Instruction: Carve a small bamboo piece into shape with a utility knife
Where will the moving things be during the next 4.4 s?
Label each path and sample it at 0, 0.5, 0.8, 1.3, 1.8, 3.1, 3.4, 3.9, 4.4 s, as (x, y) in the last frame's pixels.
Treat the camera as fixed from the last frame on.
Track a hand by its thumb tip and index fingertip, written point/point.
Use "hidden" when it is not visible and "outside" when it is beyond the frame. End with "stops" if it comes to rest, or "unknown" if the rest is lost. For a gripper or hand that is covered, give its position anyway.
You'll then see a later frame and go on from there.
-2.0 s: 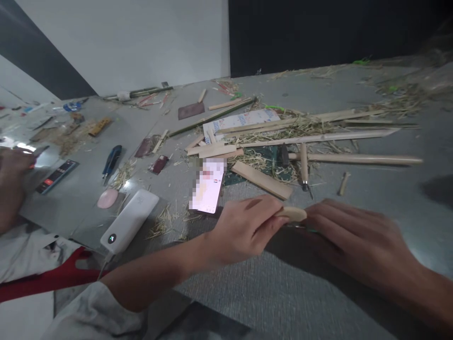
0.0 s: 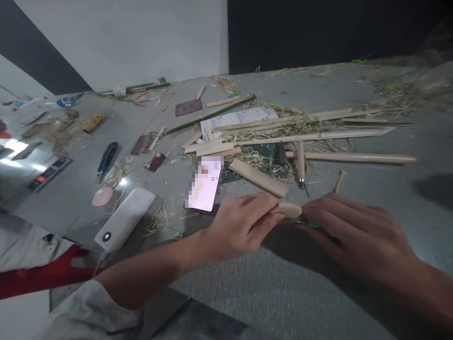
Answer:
green and black utility knife: (316, 226) (311, 228) (308, 228) (314, 226) (321, 229) (307, 231) (317, 227) (309, 227) (308, 229)
right hand: (305, 222)/(301, 220) (304, 225)/(299, 225) (303, 224)/(297, 226) (305, 224)/(300, 223) (306, 228)/(305, 226) (302, 227)/(301, 231) (306, 225)/(301, 224) stops

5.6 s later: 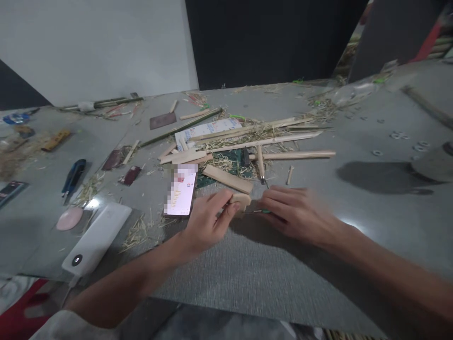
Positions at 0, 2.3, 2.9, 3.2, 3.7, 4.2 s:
small flat bamboo piece with rounded end: (239, 200) (251, 204) (247, 205) (246, 205) (253, 191) (247, 194)
green and black utility knife: (269, 212) (275, 216) (273, 217) (274, 216) (279, 203) (276, 200)
smartphone with lit screen: (180, 190) (182, 189) (192, 174) (212, 186) stops
left hand: (238, 204)/(232, 213) (187, 188)/(185, 176) (179, 166)/(199, 162) (212, 210)/(214, 170) (204, 185)/(209, 165) (205, 187)/(209, 163)
right hand: (263, 212)/(262, 211) (265, 212)/(263, 214) (267, 213)/(266, 217) (268, 214)/(265, 217) (272, 203)/(273, 205) (266, 200)/(274, 198)

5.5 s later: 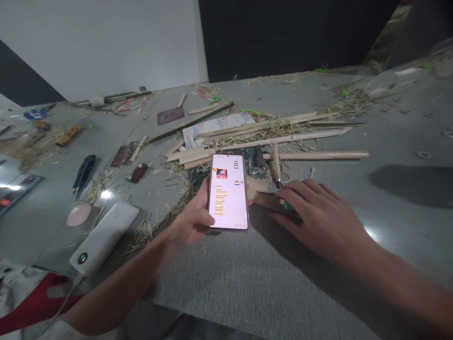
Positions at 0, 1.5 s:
green and black utility knife: (292, 209) (331, 233)
smartphone with lit screen: (229, 192) (237, 198)
left hand: (221, 223)/(229, 174) (232, 221)/(236, 180)
right hand: (275, 212)/(279, 203) (254, 269)/(248, 223)

